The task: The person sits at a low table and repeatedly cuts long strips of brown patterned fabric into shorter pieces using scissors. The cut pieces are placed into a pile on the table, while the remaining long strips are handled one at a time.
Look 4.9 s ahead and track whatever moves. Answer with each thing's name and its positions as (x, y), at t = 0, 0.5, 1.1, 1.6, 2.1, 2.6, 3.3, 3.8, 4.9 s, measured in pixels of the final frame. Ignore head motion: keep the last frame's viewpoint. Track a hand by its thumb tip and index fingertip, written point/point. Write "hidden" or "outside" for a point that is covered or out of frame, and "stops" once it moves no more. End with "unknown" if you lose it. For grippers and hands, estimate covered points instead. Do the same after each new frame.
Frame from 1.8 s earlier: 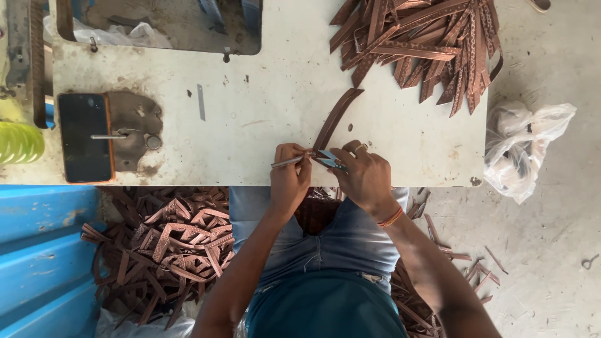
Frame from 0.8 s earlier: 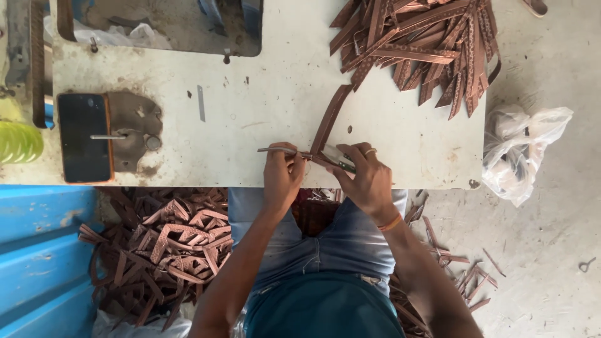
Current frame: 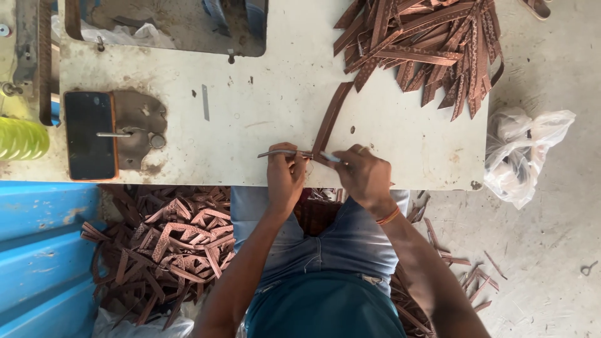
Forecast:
metal thread snips: (334, 160) (354, 155) (301, 154) (302, 152) (318, 174) (343, 190) (352, 173) (359, 161) (347, 151)
brown V-shaped strap: (324, 134) (300, 134) (300, 131) (301, 129) (318, 151) (345, 167) hidden hidden hidden
thin brown strip: (282, 152) (256, 143) (256, 148) (257, 148) (265, 157) (258, 153) hidden hidden hidden
left hand: (302, 153)/(296, 152) (272, 149)/(269, 146) (273, 149)/(268, 144) (276, 149)/(270, 144) (279, 159)/(277, 156) (241, 147)/(241, 148) (317, 189)/(309, 178) (329, 205)/(329, 200) (317, 160)/(312, 153)
right hand: (334, 161)/(336, 155) (343, 158)/(350, 152) (299, 158)/(302, 149) (301, 155)/(304, 149) (316, 181)/(322, 174) (342, 189)/(341, 183) (392, 77)/(397, 70) (346, 158)/(356, 147) (328, 152)/(337, 132)

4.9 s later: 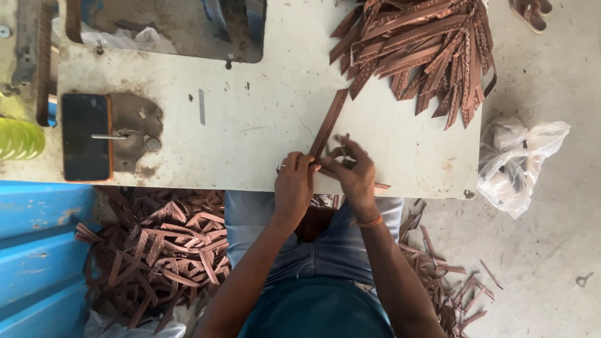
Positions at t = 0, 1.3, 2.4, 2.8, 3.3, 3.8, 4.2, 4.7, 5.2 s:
metal thread snips: (346, 158) (333, 169) (333, 168) (329, 164) (329, 163) (346, 167) (370, 165) (358, 168) (340, 166)
brown V-shaped strap: (321, 140) (325, 141) (325, 139) (327, 138) (325, 137) (326, 136) (352, 143) (333, 144) (333, 144)
thin brown strip: hidden hidden hidden hidden hidden hidden (321, 155) (290, 167) (307, 152)
left hand: (316, 166)/(311, 158) (314, 165)/(315, 159) (316, 164)/(311, 163) (316, 166)/(314, 162) (317, 164)/(316, 162) (324, 163)/(317, 158) (279, 152)/(275, 154) (327, 160)/(324, 157) (322, 158)/(320, 158)
right hand: (327, 158)/(336, 138) (332, 173)/(333, 165) (334, 172)/(334, 166) (334, 165)/(332, 159) (337, 159)/(332, 161) (341, 171)/(347, 156) (362, 164)/(372, 158) (349, 169)/(357, 160) (341, 172)/(345, 161)

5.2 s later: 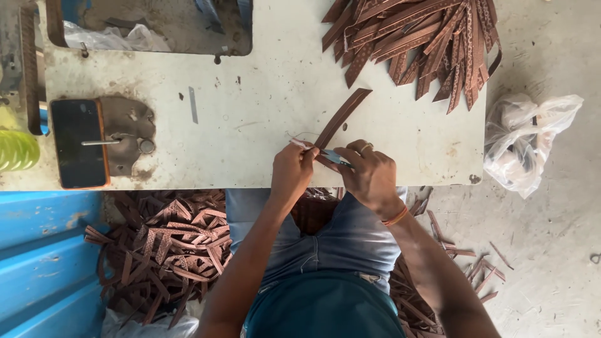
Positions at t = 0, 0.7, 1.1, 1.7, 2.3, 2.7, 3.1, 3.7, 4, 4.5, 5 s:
metal thread snips: (334, 158) (333, 158) (331, 155) (328, 156) (329, 155) (324, 160) (326, 159) (329, 159) (327, 160) (316, 156) (338, 169)
brown V-shaped strap: (327, 135) (325, 136) (328, 135) (326, 134) (326, 134) (326, 136) (325, 135) (323, 134) (320, 135) (325, 137) (342, 144)
thin brown strip: (300, 145) (290, 152) (292, 152) (296, 145) (291, 147) (292, 146) (288, 147) (283, 146) (284, 145) (277, 145) (230, 141)
left hand: (316, 149)/(314, 150) (309, 150)/(311, 149) (313, 151)/(312, 150) (308, 150)/(307, 150) (306, 149)/(307, 149) (306, 149)/(308, 149) (305, 149)/(306, 148) (300, 150)/(301, 148) (292, 147)/(293, 149) (291, 149)/(295, 150) (234, 140)/(249, 143)
right hand: (335, 163)/(339, 152) (334, 163)/(336, 153) (332, 156)/(333, 152) (330, 158)/(330, 153) (334, 157)/(334, 154) (323, 162)/(326, 155) (327, 161)/(329, 153) (324, 165)/(334, 152) (323, 167)/(331, 154) (315, 159)/(319, 152) (332, 172)/(341, 167)

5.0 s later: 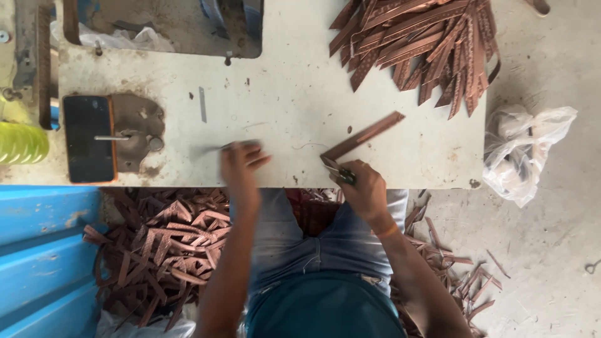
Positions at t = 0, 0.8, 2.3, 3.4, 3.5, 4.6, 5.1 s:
metal thread snips: (340, 173) hidden (400, 113) (437, 138) (444, 143) (379, 175) (367, 155)
brown V-shaped strap: hidden hidden (368, 104) (425, 102) (426, 104) (331, 159) (315, 138)
brown V-shaped strap: hidden hidden (352, 78) (356, 125) (350, 124) (300, 111) (300, 111)
brown strap with thin curled tail: hidden hidden (354, 59) (354, 59) (332, 56) (333, 38) (333, 38)
left hand: (239, 144)/(253, 147) (323, 206)/(320, 204) (285, 151)/(283, 156) (345, 179)/(358, 161) (336, 169)/(351, 153) (297, 170)/(317, 163) (322, 153)/(314, 140)
right hand: (334, 175)/(343, 170) (431, 61)/(451, 55) (390, 115)/(400, 102) (416, 137)/(421, 129) (423, 143)/(429, 136) (363, 175)/(361, 166) (355, 153)/(358, 145)

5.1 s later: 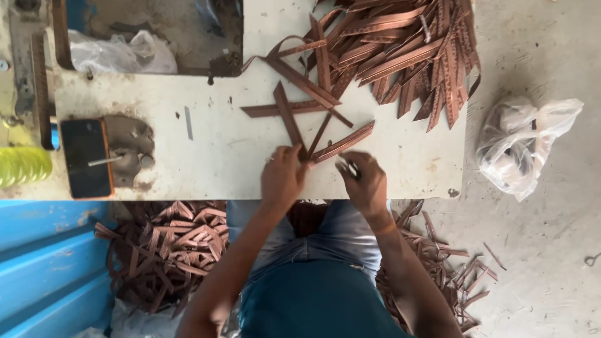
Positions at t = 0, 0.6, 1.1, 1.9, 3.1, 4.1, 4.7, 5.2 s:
metal thread snips: (349, 167) (328, 155) (329, 167) (322, 184) (342, 183) (325, 178) stops
brown V-shaped strap: (300, 146) (299, 147) (304, 144) (309, 151) (317, 151) stops
left hand: (307, 161)/(299, 147) (290, 180)/(302, 163) (299, 177)/(306, 159) (303, 173)/(301, 172) (310, 174)/(311, 173) stops
right hand: (337, 165)/(341, 157) (325, 157)/(336, 136) (325, 165)/(329, 160) (325, 187)/(323, 179) (331, 182)/(337, 166) (328, 181)/(326, 174) stops

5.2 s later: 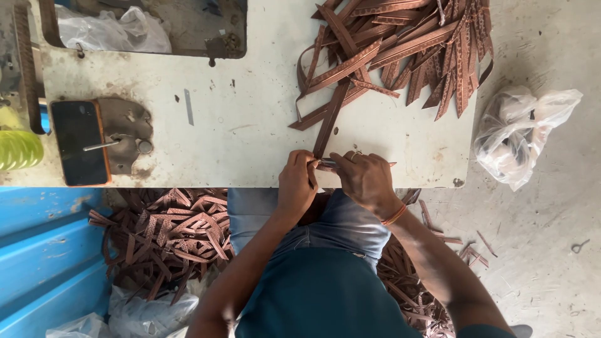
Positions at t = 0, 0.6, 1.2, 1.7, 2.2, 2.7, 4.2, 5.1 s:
metal thread snips: (329, 164) (328, 163) (328, 164) (341, 160) (341, 161) (346, 161) (340, 158) (324, 160)
right hand: (332, 167)/(331, 157) (339, 161)/(331, 159) (331, 163)/(331, 158) (337, 165)/(336, 159) (333, 166)/(340, 157) (336, 165)/(350, 146) (338, 163)/(344, 158) (326, 160)/(325, 157)

